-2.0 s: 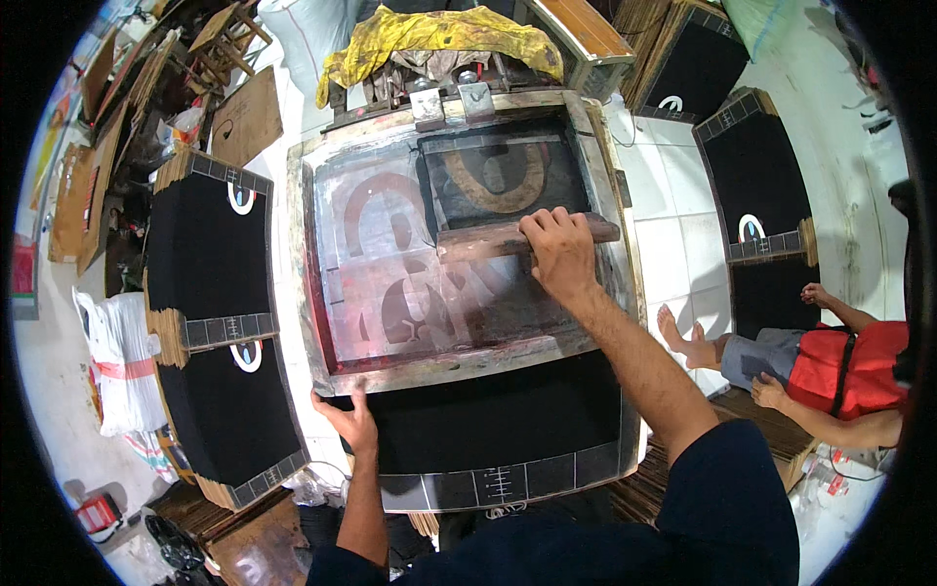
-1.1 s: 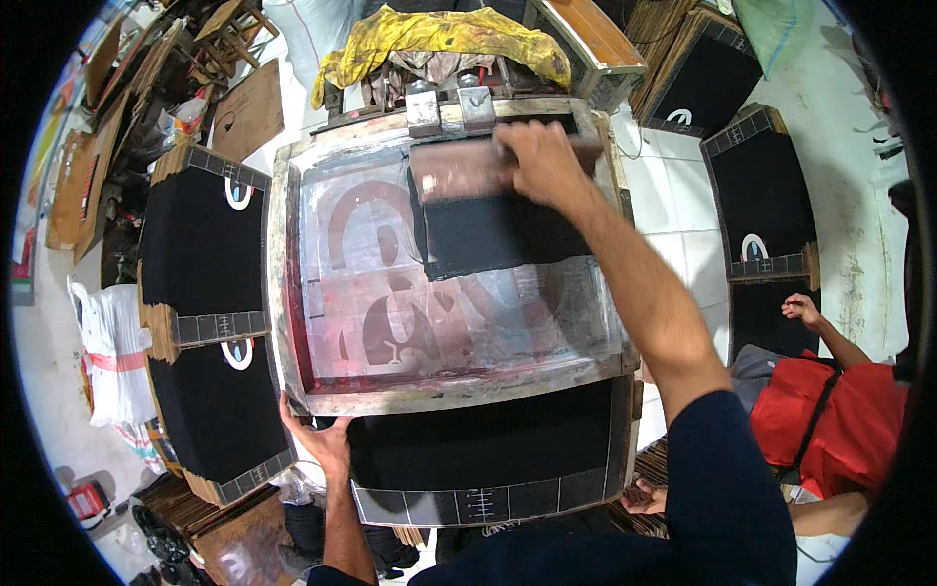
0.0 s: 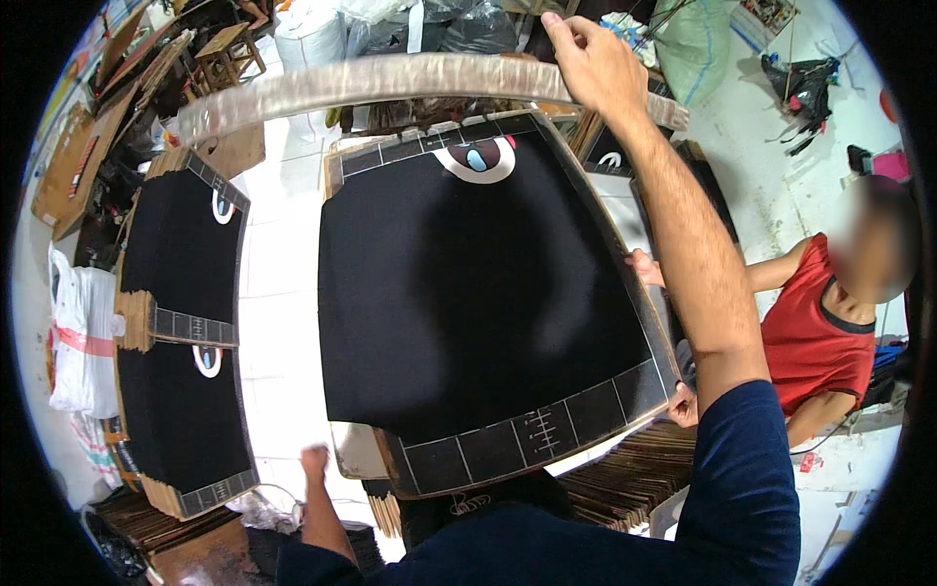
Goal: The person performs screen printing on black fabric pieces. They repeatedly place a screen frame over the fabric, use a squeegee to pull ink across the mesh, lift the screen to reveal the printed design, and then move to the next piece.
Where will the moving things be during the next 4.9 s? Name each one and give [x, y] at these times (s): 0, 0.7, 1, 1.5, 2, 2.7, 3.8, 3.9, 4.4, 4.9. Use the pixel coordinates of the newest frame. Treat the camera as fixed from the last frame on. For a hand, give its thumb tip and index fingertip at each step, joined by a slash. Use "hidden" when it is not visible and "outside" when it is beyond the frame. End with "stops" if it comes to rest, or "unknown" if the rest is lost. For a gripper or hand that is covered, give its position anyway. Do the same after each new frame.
wooden squeegee: [507, 102] [507, 102] [507, 102] [507, 102] [507, 102] [507, 102] [507, 102] [507, 102] [481, 120] [483, 164]
wooden screen printing frame: [425, 88] [420, 48] [435, 48] [429, 43] [411, 50] [413, 58] [434, 231] [430, 237] [428, 247] [427, 250]
black fabric on board: hidden [312, 373] [207, 413] [244, 386] [438, 317] [439, 311] [463, 382] stops
left hand: [322, 442]/[323, 451] [305, 467]/[304, 470] [153, 532]/[153, 534] [197, 563]/[211, 566] [342, 443]/[324, 441] [344, 431]/[314, 433] [300, 325]/[331, 326] [317, 337]/[345, 351] [317, 354]/[289, 363] [317, 359]/[289, 366]
right hand: [546, 25]/[560, 33] outside outside outside outside outside [497, 241]/[506, 210] [484, 200]/[497, 160] [474, 159]/[475, 141] [491, 213]/[486, 197]

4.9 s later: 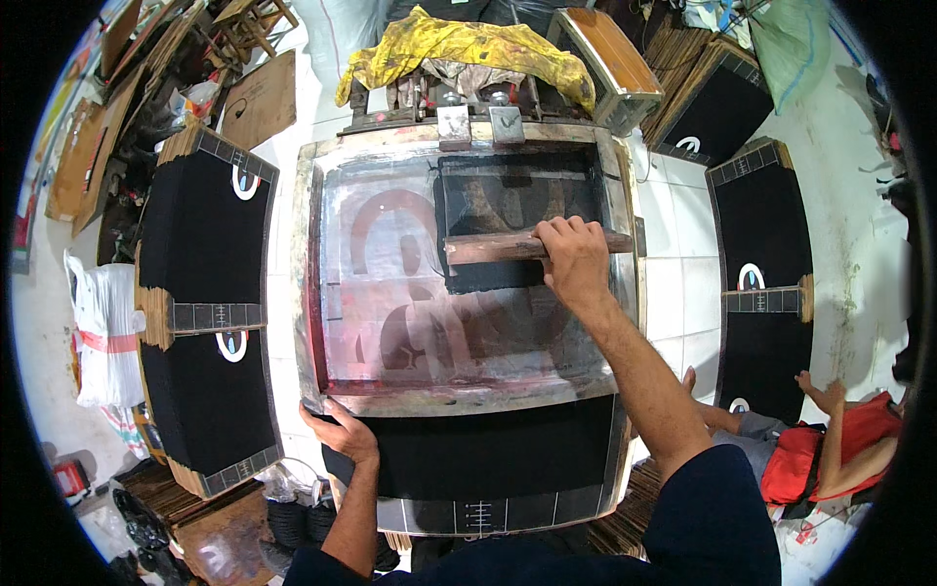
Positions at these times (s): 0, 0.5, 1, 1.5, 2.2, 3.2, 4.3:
wooden squeegee: [536, 246] [533, 209] [543, 276] [541, 247] [552, 155] stops
wooden screen printing frame: [463, 271] [461, 271] [465, 268] [462, 273] [483, 293] [432, 28] [471, 40]
left hand: [326, 402]/[298, 405] [325, 401]/[295, 403] [365, 410]/[293, 386] [361, 415]/[284, 391] [344, 418]/[260, 388] [366, 496]/[363, 494] [280, 502]/[285, 505]
right hand: [547, 249]/[541, 228] [543, 221]/[541, 203] [551, 268]/[546, 253] [546, 245]/[542, 220] [538, 390]/[544, 362] unknown

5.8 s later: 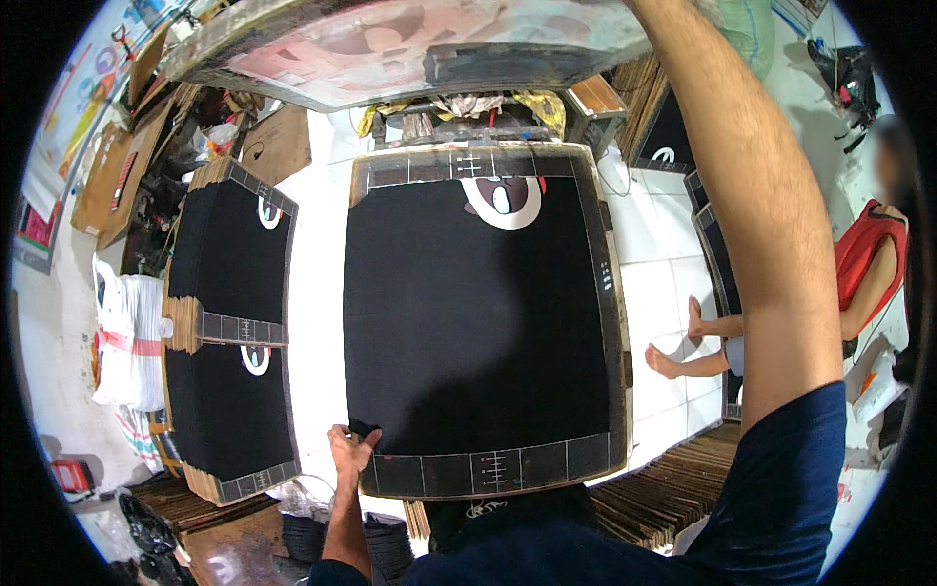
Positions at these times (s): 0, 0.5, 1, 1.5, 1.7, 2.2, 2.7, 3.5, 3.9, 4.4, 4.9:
wooden squeegee: [516, 143] [516, 143] [502, 154] [519, 218] [516, 209] [511, 198] [516, 197] [522, 213] [512, 177] [511, 147] [511, 147]
wooden screen printing frame: [417, 47] [481, 222] [466, 256] [466, 255] [468, 259] [468, 261] [466, 263] [469, 264] [471, 261] [476, 257] [417, 101]
black fabric on board: [480, 315] [494, 394] stops
left hand: [376, 433]/[346, 431] [283, 332]/[311, 306] [339, 370]/[319, 376] [351, 367]/[326, 373] [351, 370]/[326, 376] [348, 375]/[324, 378] [345, 372]/[322, 377] [381, 380]/[317, 363] [381, 378]/[315, 360] [381, 371]/[312, 348] [326, 406]/[331, 411]
right hand: outside [552, 250]/[553, 235] [508, 166]/[499, 127] [523, 236]/[524, 219] [524, 227]/[521, 209] [519, 207]/[516, 191] [520, 208]/[517, 196] [528, 229]/[524, 206] [516, 192]/[511, 169] [533, 295]/[543, 272] [579, 2]/[602, 25]

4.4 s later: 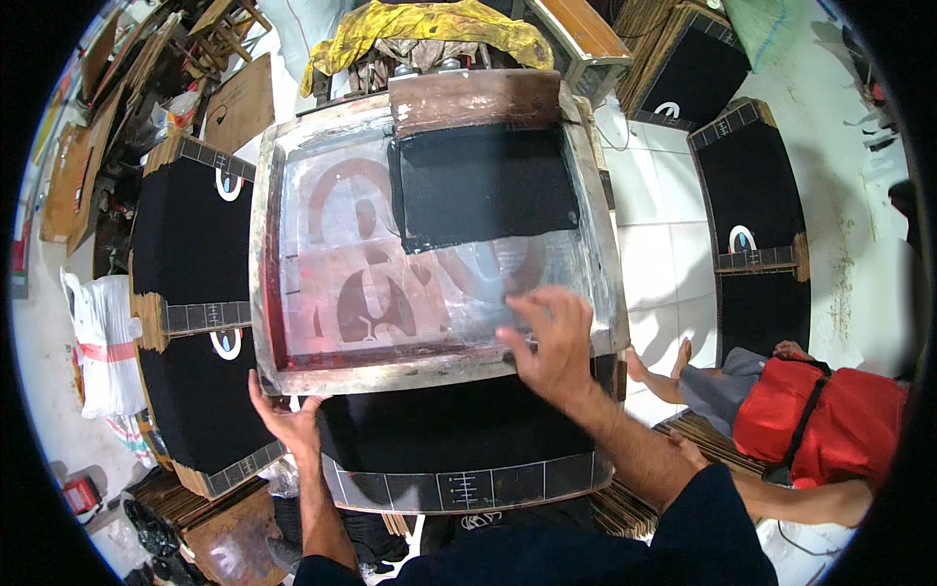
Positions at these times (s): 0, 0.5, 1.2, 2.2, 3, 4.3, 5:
wooden screen printing frame: [436, 242] [277, 57] outside outside outside [432, 233] [427, 239]
black fabric on board: hidden hidden hidden [285, 376] [446, 329] [442, 418] [442, 418]
left hand: [325, 392]/[250, 369] [289, 405]/[296, 408] [361, 478]/[359, 474] [232, 501]/[242, 504] [335, 435]/[302, 429] [304, 376]/[312, 383] [292, 383]/[277, 385]

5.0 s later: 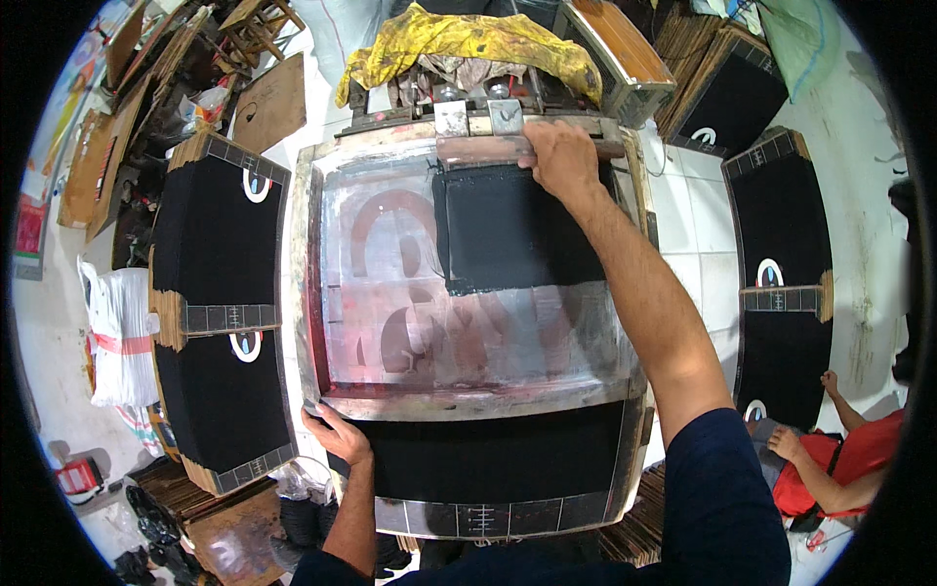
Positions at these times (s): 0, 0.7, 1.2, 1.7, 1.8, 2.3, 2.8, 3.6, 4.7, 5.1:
wooden squeegee: [527, 149] [527, 164] [541, 281] [542, 242] [540, 261] [522, 128] [540, 139] stops
wooden screen printing frame: [466, 268] [465, 271] [468, 266] [472, 272] [472, 273] [463, 272] [433, 315] [400, 31] [414, 1] [397, 15]
black fabric on board: hidden hidden hidden hidden hidden hidden hidden hidden [227, 441] [455, 369]
left hand: [320, 406]/[302, 405] [319, 406]/[302, 406] [362, 408]/[299, 391] [363, 416]/[289, 390] [364, 417]/[290, 390] [361, 421]/[286, 392] [279, 410]/[194, 377] [405, 492]/[397, 485] [204, 547]/[217, 551] [347, 464]/[337, 455]
right hand: [528, 158]/[533, 143] [530, 173]/[531, 159] [555, 290]/[544, 273] [552, 249]/[548, 221] [552, 264]/[547, 234] [527, 140]/[528, 103] [592, 366]/[622, 323] unknown

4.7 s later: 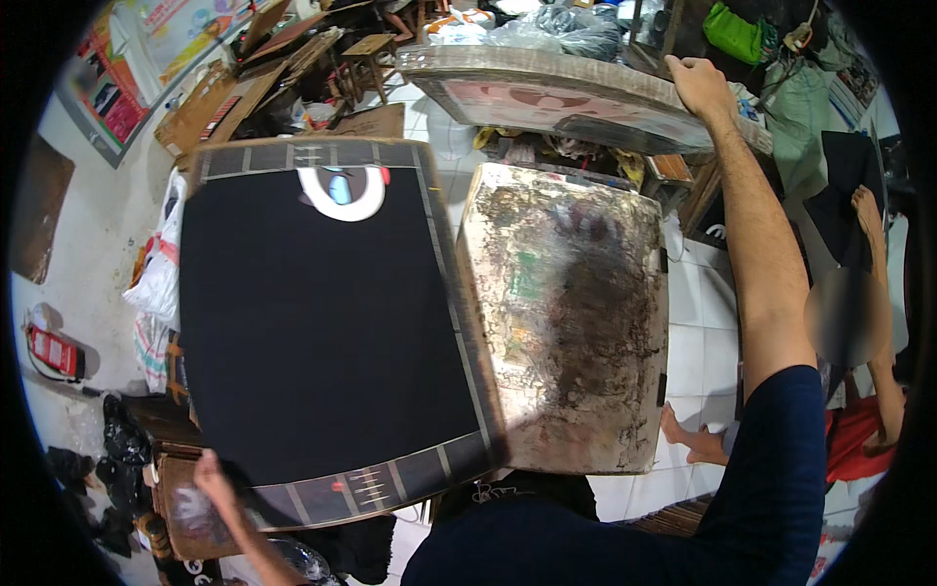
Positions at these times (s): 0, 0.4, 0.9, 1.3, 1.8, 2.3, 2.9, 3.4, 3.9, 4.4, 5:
wooden squeegee: [620, 161] [620, 161] [620, 161] [620, 161] [620, 161] [595, 195] [603, 243] [596, 196] [597, 193] [605, 252] [607, 236]
wooden screen printing frame: [578, 103] [576, 107] [584, 97] [582, 97] [569, 244] [545, 270] stops
black fabric on board: [329, 330] [527, 332] [544, 328] [550, 321] [547, 392] stops
left hand: [206, 449]/[217, 461] [408, 406]/[396, 401] [428, 398]/[400, 390] [429, 388]/[396, 383] [419, 290]/[444, 297] [431, 328]/[397, 330] [436, 329]/[403, 329] [431, 335]/[399, 334] [428, 336]/[397, 336] [435, 335]/[399, 332] [448, 348]/[398, 313]
right hand: [670, 60]/[680, 64] [671, 71]/[679, 73] [668, 47]/[679, 65] [666, 53]/[678, 66] [614, 280]/[624, 262] [596, 204]/[597, 181] [599, 261]/[599, 247] [596, 208]/[598, 197] [594, 206]/[597, 196] [603, 274]/[600, 257] [606, 251]/[605, 233]

